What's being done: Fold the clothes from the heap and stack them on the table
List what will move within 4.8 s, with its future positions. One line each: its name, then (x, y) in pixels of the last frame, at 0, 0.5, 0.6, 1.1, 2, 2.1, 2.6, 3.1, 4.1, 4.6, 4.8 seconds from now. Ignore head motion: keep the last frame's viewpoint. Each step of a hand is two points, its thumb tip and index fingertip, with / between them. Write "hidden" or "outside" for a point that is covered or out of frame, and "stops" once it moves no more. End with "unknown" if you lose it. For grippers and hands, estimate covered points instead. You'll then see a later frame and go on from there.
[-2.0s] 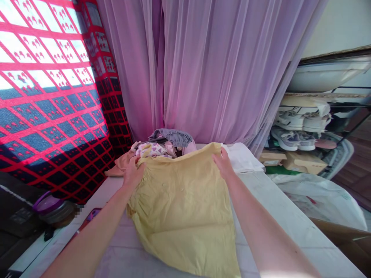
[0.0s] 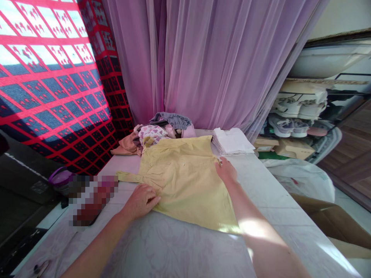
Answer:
left hand: (160, 197)/(154, 205) (162, 182)/(164, 182) (164, 182)/(165, 174) (161, 184)/(156, 174) (174, 195)/(174, 184) (174, 197)/(173, 184) (168, 194)/(166, 183) (163, 190)/(162, 186) (162, 192)/(161, 182) stops
right hand: (217, 163)/(220, 158) (168, 185)/(171, 173) (166, 187)/(169, 176) (206, 193)/(213, 183) (191, 205)/(197, 191) (205, 210)/(211, 196) (223, 188)/(225, 183) (221, 187)/(221, 180) (208, 170)/(210, 164) unknown

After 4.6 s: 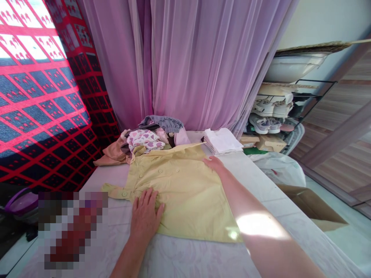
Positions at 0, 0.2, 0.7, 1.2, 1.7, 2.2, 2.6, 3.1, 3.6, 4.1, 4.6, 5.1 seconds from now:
left hand: (160, 204)/(156, 192) (160, 204)/(157, 192) (160, 204)/(157, 192) (157, 200)/(157, 192) (151, 161)/(147, 154) unknown

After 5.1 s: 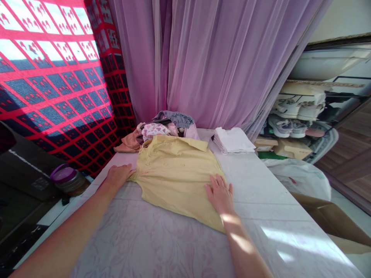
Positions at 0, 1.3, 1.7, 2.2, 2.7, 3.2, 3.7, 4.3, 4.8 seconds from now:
left hand: (134, 171)/(129, 171) (168, 211)/(164, 214) (176, 207)/(177, 190) (175, 211)/(176, 192) (179, 194)/(177, 183) (175, 184)/(171, 172) (175, 184)/(172, 172) (176, 185)/(171, 172) (181, 182)/(176, 172)
right hand: (208, 185)/(210, 177) (194, 224)/(194, 228) (174, 180)/(171, 175) (176, 188)/(173, 181) (202, 187)/(203, 178) (221, 175)/(220, 173) (218, 167)/(219, 169) (193, 176)/(195, 167) (211, 184)/(216, 176)

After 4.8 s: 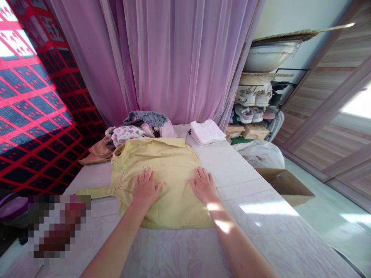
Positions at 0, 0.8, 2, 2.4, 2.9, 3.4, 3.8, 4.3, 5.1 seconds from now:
left hand: (161, 183)/(156, 174) (168, 191)/(170, 184) (125, 206)/(124, 206) (121, 210)/(118, 216) (124, 212)/(126, 199) (147, 222)/(151, 214) (133, 216)/(133, 222) (135, 213)/(138, 212) (135, 218)/(135, 223)
right hand: (191, 178)/(195, 169) (177, 197)/(176, 185) (192, 201)/(193, 188) (192, 200)/(193, 188) (192, 201)/(193, 189) (193, 202)/(193, 190) (194, 203)/(194, 190) (172, 190)/(169, 181) (130, 174)/(131, 166)

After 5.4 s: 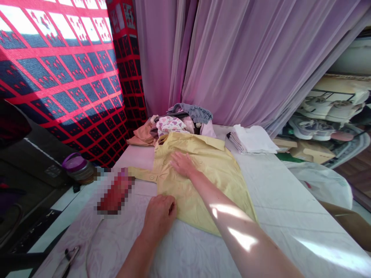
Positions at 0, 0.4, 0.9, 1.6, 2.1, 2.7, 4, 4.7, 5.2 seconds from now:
left hand: (172, 205)/(173, 209) (173, 203)/(173, 206) (203, 188)/(201, 179) (185, 178)/(182, 168) (186, 179)/(181, 168) (215, 204)/(213, 189) (183, 219)/(181, 219) (172, 210)/(169, 212) (175, 217)/(175, 209)
right hand: (171, 162)/(171, 155) (204, 196)/(204, 182) (215, 193)/(218, 181) (217, 192)/(221, 182) (211, 201)/(213, 187) unknown

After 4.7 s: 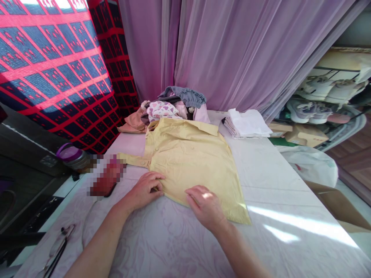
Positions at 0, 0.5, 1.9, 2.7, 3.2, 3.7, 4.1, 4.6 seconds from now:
yellow buttoned sleeveless top: (192, 162) (192, 163) (191, 149) (188, 147) stops
left hand: (162, 193)/(159, 194) (165, 198)/(166, 191) (161, 155)/(158, 155) (165, 151)/(160, 151) (190, 164)/(188, 155) (170, 159)/(169, 151) (166, 164)/(164, 156) (157, 164)/(160, 164)
right hand: (191, 195)/(186, 194) (177, 197)/(176, 200) (237, 160)/(235, 164) (229, 157)/(230, 154) (195, 160)/(193, 151) (216, 166)/(216, 158) (222, 173)/(220, 165) (232, 173)/(227, 171)

